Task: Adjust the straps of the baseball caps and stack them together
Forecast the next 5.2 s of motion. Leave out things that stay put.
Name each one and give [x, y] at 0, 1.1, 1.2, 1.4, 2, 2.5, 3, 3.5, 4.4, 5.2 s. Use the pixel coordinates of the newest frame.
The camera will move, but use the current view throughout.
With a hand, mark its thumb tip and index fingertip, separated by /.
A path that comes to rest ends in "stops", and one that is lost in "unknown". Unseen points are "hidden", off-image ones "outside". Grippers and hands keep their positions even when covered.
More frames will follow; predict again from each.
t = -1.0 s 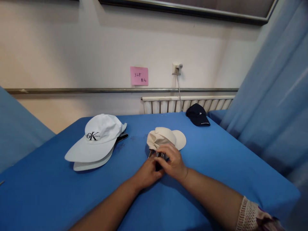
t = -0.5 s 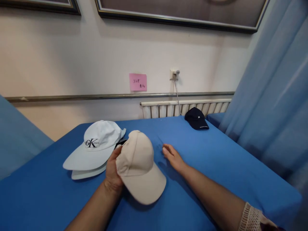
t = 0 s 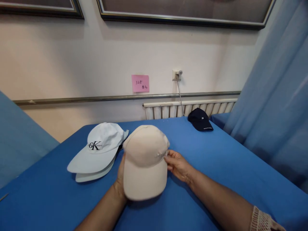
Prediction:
beige baseball cap: [145, 162] [101, 142] stops
dark navy baseball cap: [200, 119] [200, 119] [200, 119] [200, 119] [198, 118] [167, 140] [168, 148] [175, 147] [177, 149] [176, 149]
right hand: [164, 158]/[163, 157] [175, 146]/[176, 145] [183, 141]/[185, 139] [198, 135]/[200, 133] [205, 128]/[208, 127] [190, 140]/[190, 138] [191, 143]/[192, 139] [163, 162]/[157, 154] [165, 164]/[157, 154] [165, 162]/[161, 161]

